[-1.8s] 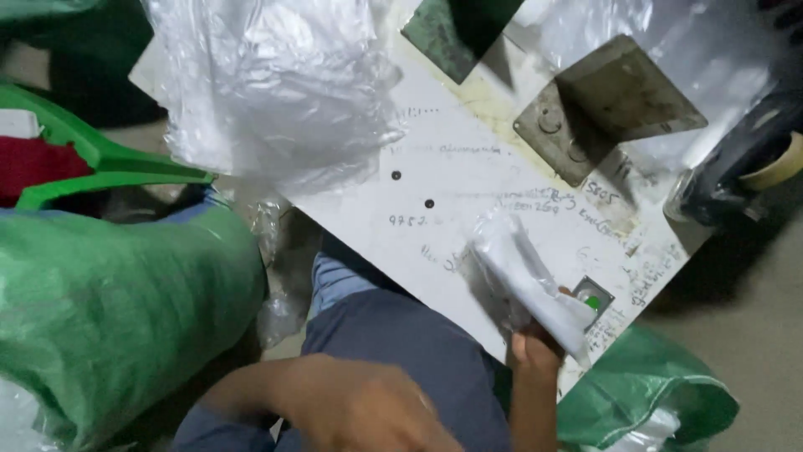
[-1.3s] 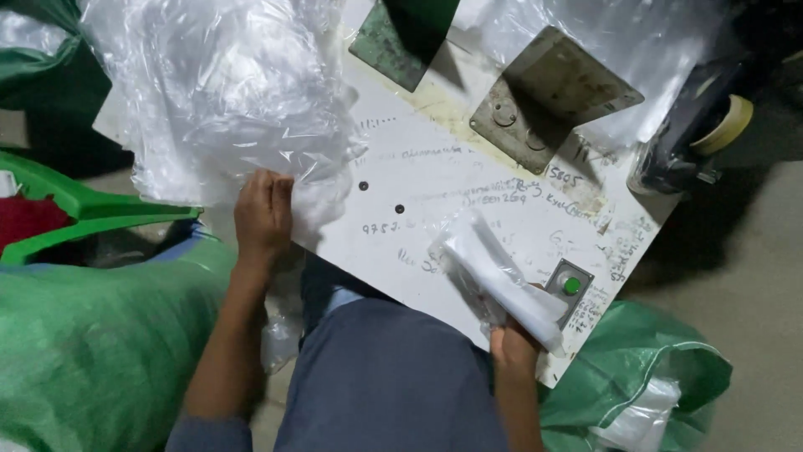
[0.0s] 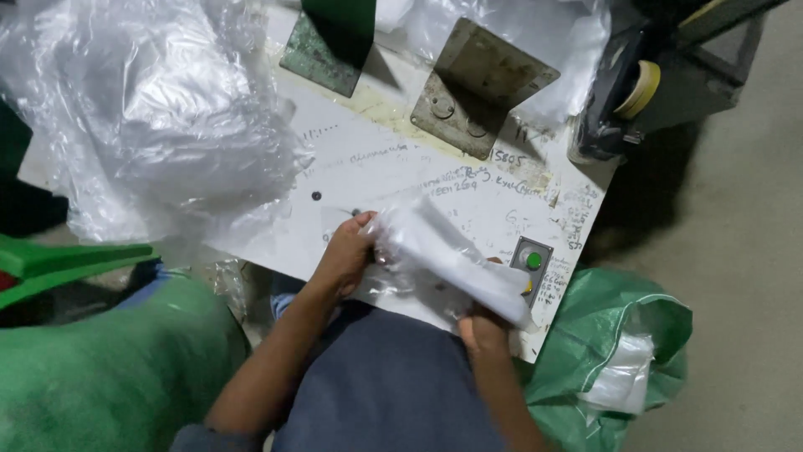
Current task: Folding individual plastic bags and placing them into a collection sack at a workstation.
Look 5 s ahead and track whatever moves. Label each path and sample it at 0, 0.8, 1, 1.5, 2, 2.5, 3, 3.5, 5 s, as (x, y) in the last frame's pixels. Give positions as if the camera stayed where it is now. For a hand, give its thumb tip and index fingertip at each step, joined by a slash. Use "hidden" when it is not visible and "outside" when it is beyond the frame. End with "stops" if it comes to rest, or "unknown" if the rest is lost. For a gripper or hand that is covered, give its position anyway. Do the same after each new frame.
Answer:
folded bundle of clear plastic bags: (449, 257) (400, 222) (424, 240) (429, 255) (424, 278) (425, 278) (427, 278) (420, 236) (455, 290)
single clear plastic bag: (395, 257) (393, 215) (424, 240) (429, 255) (424, 278) (425, 278) (427, 278) (420, 236) (455, 290)
left hand: (394, 221)/(391, 223) (470, 272)/(468, 267) (505, 323)/(508, 310) (446, 216)/(463, 187) (427, 252)/(425, 228) (430, 243)/(433, 231) (434, 251)/(420, 235) (432, 286)/(425, 289) (433, 263)/(431, 240)
right hand: (444, 287)/(461, 264) (468, 261)/(455, 264) (468, 250)/(456, 245) (452, 227)/(465, 191) (429, 265)/(460, 207) (434, 253)/(453, 214) (440, 249)/(445, 212) (632, 117)/(625, 133) (453, 275)/(471, 277)

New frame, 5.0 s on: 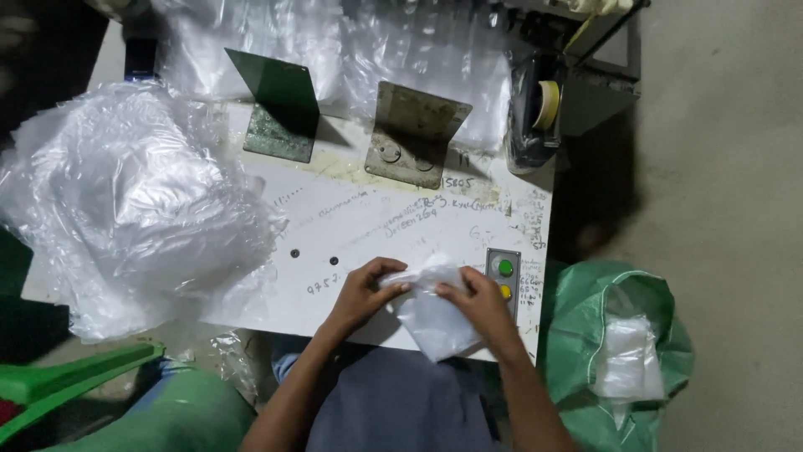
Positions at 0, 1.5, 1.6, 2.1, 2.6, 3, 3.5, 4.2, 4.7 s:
folded bundle of clear plastic bags: (435, 308) (626, 335) stops
stack of clear plastic bags: (427, 63) (569, 93) (584, 110) (461, 270) (415, 321) (441, 315) (414, 266) (476, 253) (471, 260)
stack of clear plastic bags: (251, 44) (187, 63) (240, 131) (356, 196) stops
left hand: (408, 286)/(403, 267) (218, 115)/(201, 116) (278, 187)/(274, 176) (341, 224)/(289, 189) (399, 334)/(388, 370) (411, 333)/(396, 315) (422, 269)/(416, 271) (308, 335)/(303, 333) (248, 281)/(238, 281)
right hand: (430, 295)/(449, 293) (572, 150)/(597, 136) (603, 151)/(627, 142) (552, 326)/(548, 305) (459, 325)/(442, 309) (527, 315)/(445, 295) (422, 312)/(429, 286) (479, 263)/(479, 251) (462, 276)/(479, 254)

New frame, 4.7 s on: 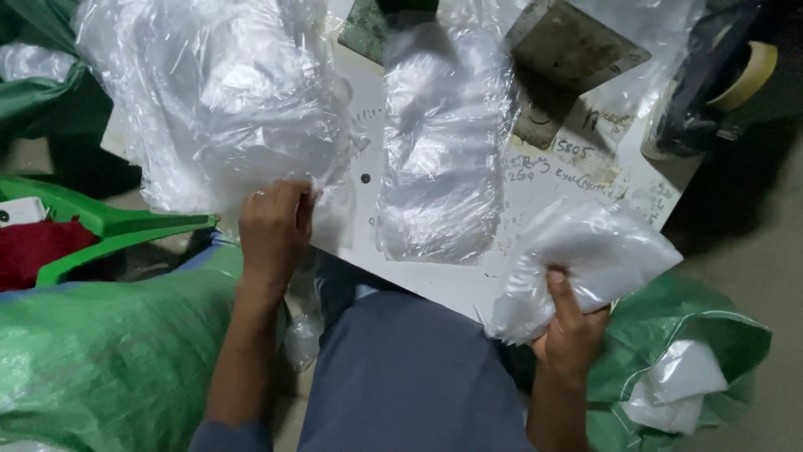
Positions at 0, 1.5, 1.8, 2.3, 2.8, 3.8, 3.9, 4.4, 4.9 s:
stack of clear plastic bags: (583, 264) (456, 265) (459, 235) (480, 227) (484, 259) (473, 267) stops
stack of clear plastic bags: (443, 144) (443, 144) (443, 144) (443, 144) (443, 144) (463, 144) (463, 145) (458, 309) (463, 359)
single clear plastic bag: (307, 201) (453, 273) (459, 235) (480, 227) (484, 259) (473, 267) stops
left hand: (316, 195)/(306, 192) (448, 218)/(451, 225) (489, 266)/(488, 262) (556, 329)/(548, 316) (482, 252)/(495, 219) (444, 132)/(423, 156) (450, 143)/(431, 165) (415, 341)/(424, 317) (433, 373)/(445, 309)
right hand: (553, 271)/(582, 252) (467, 278)/(462, 278) (487, 288)/(480, 276) (502, 306)/(484, 266) (527, 256)/(543, 232) (542, 134)/(532, 123) (566, 138)/(543, 118) (508, 343)/(513, 297) (477, 331)/(442, 318)

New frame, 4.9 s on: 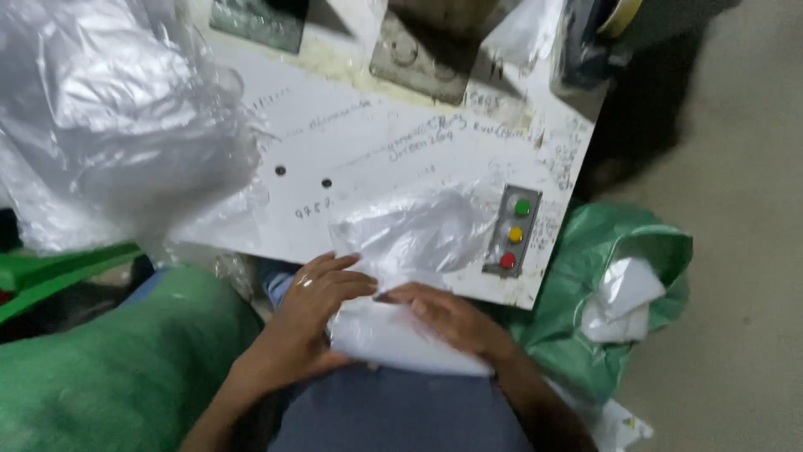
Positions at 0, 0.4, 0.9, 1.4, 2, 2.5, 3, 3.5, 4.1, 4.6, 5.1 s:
stack of clear plastic bags: (404, 336) (431, 215) (471, 191) (410, 208) (387, 216) (393, 267) (437, 219) (439, 224) (405, 232) (420, 196) (383, 194)
single clear plastic bag: hidden hidden hidden hidden hidden hidden hidden (237, 201) (347, 222) (373, 175) (377, 187)
left hand: (376, 359)/(374, 293) (376, 238)/(331, 192) (390, 250)/(366, 195) (384, 245)/(374, 237) (394, 246)/(383, 201) (342, 276)/(345, 245) (232, 235)/(198, 230) (234, 209)/(229, 213) (360, 201)/(356, 207) (439, 223)/(433, 214) (447, 231)/(459, 206)
right hand: (413, 305)/(382, 300) (463, 249)/(460, 230) (481, 232)/(498, 208) (427, 232)/(440, 207) (426, 202)/(475, 178) (432, 288)/(433, 257) (436, 285)/(435, 256) (428, 290)/(432, 259) (411, 287)/(421, 254) (438, 215)/(443, 215) (438, 226)/(433, 224)

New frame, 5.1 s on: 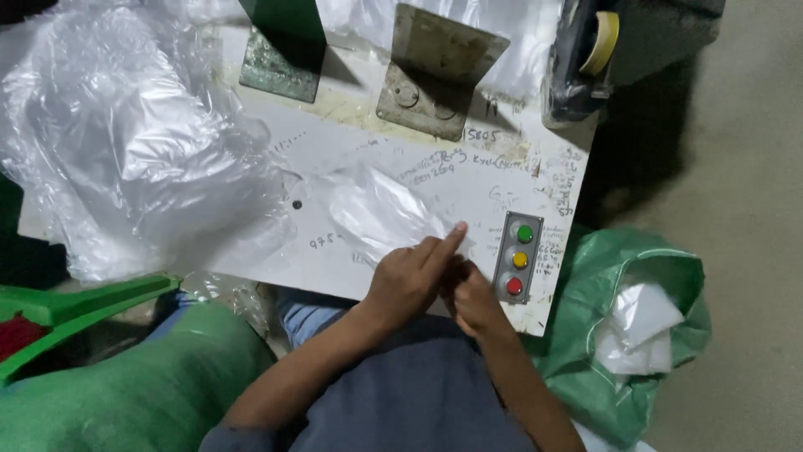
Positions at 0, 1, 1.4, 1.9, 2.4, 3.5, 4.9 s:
stack of clear plastic bags: (391, 220) (419, 235) (409, 268) (408, 266) (411, 265) (396, 221) outside
single clear plastic bag: (386, 216) (419, 235) (409, 268) (408, 266) (411, 265) (396, 221) outside
left hand: (452, 254)/(462, 229) (433, 223)/(428, 198) (412, 235)/(403, 225) (409, 228)/(410, 218) (402, 220)/(396, 211) (429, 262)/(422, 267) (399, 217)/(399, 208)
right hand: (445, 253)/(440, 251) (443, 223)/(446, 208) (430, 244)/(448, 189) (415, 240)/(432, 196) (416, 227)/(421, 199) (562, 174)/(550, 194) (796, 319)/outside

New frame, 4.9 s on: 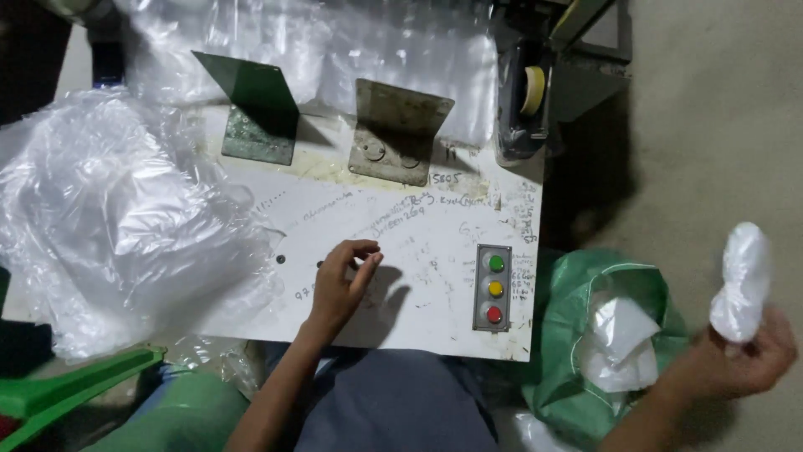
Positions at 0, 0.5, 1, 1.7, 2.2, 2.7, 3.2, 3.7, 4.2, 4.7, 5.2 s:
stack of clear plastic bags: (743, 282) (588, 324) hidden hidden hidden hidden hidden hidden hidden hidden hidden
stack of clear plastic bags: (412, 69) (412, 69) (412, 69) (412, 69) (411, 45) (567, 36) (357, 361) (417, 363) (444, 277) (398, 306) (406, 262)
stack of clear plastic bags: (226, 50) (226, 50) (226, 50) (226, 50) (228, 34) (325, 186) (355, 202) (355, 219) stops
left hand: (377, 258)/(377, 250) (375, 252)/(373, 249) (381, 251)/(379, 248) (145, 44)/(180, 73) (184, 8)/(196, 36) (299, 205)/(295, 197) (372, 319)/(301, 244) (385, 379)/(369, 331) (381, 284)/(364, 257) (403, 302)/(407, 290) (259, 316)/(246, 328)
right hand: (738, 306)/(750, 325) (551, 294)/(564, 290) (648, 276)/(609, 266) (496, 113)/(490, 107) (463, 75)/(467, 81) (596, 111)/(648, 70) (507, 411)/(502, 400) (428, 366)/(408, 350) (452, 284)/(450, 269) (429, 331)/(424, 293) (427, 281)/(438, 256)

